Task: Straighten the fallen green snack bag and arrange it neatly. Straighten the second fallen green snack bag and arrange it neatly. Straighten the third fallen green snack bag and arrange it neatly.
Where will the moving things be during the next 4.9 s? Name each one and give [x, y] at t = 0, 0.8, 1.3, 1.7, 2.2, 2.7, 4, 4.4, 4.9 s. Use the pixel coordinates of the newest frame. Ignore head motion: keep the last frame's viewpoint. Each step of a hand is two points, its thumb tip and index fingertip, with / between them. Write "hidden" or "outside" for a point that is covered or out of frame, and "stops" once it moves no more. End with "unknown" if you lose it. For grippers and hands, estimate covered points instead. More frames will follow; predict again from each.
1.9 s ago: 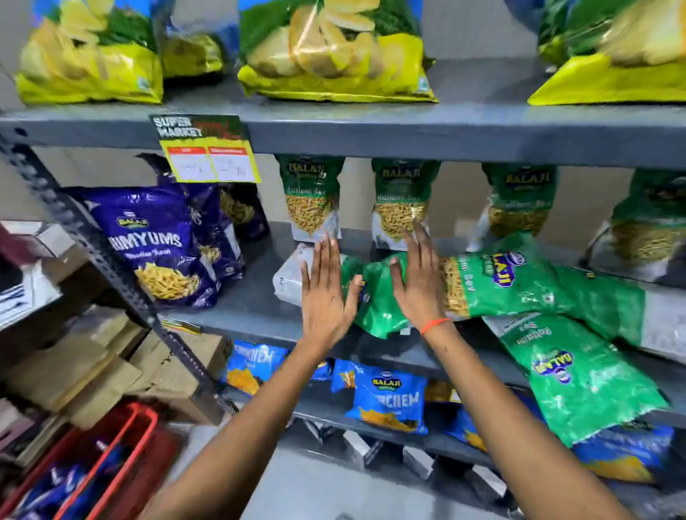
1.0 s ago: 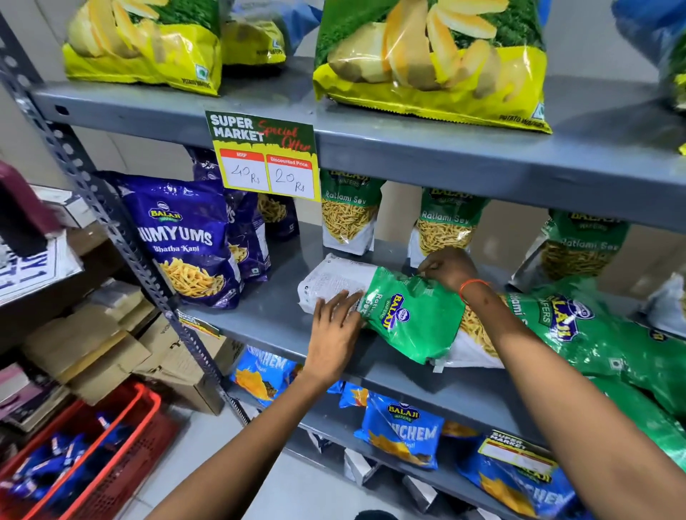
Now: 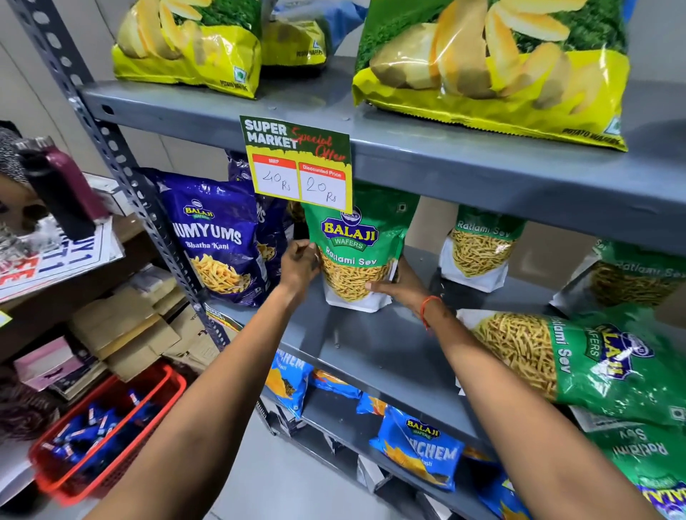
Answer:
green Balaji Ratlami Sev bag: [358, 247] [328, 258] stops
green Balaji Ratlami Sev bag: [573, 359] [573, 359] [573, 359] [556, 353] [525, 294] [476, 281] [461, 297] stops
green Balaji Ratlami Sev bag: [647, 467] [647, 467] [647, 467] [647, 467] [647, 467] [647, 467] [678, 472] [672, 466] outside
left hand: [317, 248]/[320, 251] [308, 274]/[290, 269] [500, 331]/[491, 306] [523, 314]/[508, 313] [475, 291]/[475, 301] [432, 308]/[442, 299] [574, 421]/[593, 381] [571, 414]/[581, 384] [627, 343]/[617, 347]
right hand: [368, 295]/[379, 259] [357, 328]/[362, 319] [518, 368]/[539, 343] [532, 403]/[528, 413] [510, 347]/[521, 323] [475, 352]/[484, 314] outside/[672, 405] outside/[680, 427] outside

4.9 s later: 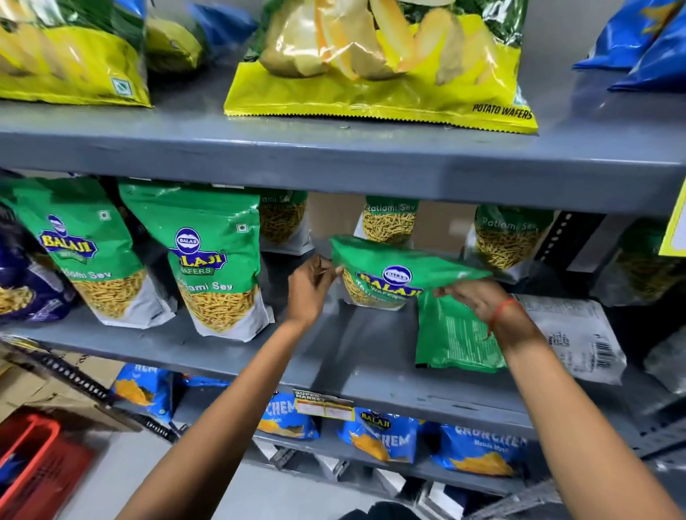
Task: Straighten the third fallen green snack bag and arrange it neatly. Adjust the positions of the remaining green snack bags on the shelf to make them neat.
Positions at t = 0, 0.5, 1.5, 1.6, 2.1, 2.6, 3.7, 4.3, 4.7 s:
green Balaji Ratlami Sev bag: [394, 277] [380, 248] [363, 264] stops
green Balaji Ratlami Sev bag: [525, 335] [525, 335] [525, 335] [525, 335] [497, 328] [501, 283] [541, 295] [552, 293] [566, 289]
left hand: [343, 267]/[335, 272] [364, 283]/[358, 260] [399, 306]/[362, 262] [411, 311]/[384, 268] [436, 312]/[420, 302] [461, 274]/[471, 264] [530, 331]/[511, 303] [531, 325]/[515, 303] [497, 331]/[467, 293]
right hand: [444, 293]/[436, 288] [394, 291]/[401, 273] [464, 314]/[482, 287] [473, 321]/[489, 299] [527, 358]/[505, 333] [584, 279]/[573, 264] [598, 320]/[580, 316] [599, 330]/[593, 327] [571, 360]/[572, 349]

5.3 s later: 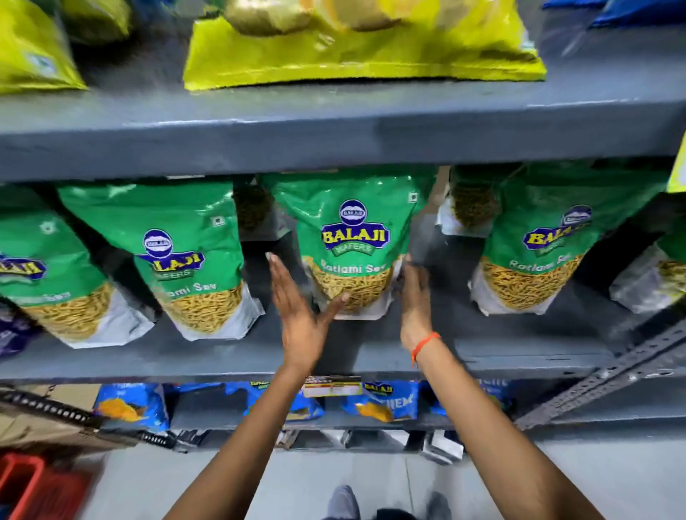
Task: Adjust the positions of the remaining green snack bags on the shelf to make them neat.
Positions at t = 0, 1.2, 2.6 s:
green Balaji Ratlami Sev bag: [353, 242] [382, 248] [382, 248]
left hand: [345, 290]/[285, 258] [295, 278]/[251, 243] [72, 316]/[5, 310]
right hand: [397, 258]/[392, 257] [338, 264]/[350, 245] [95, 312]/[101, 288]

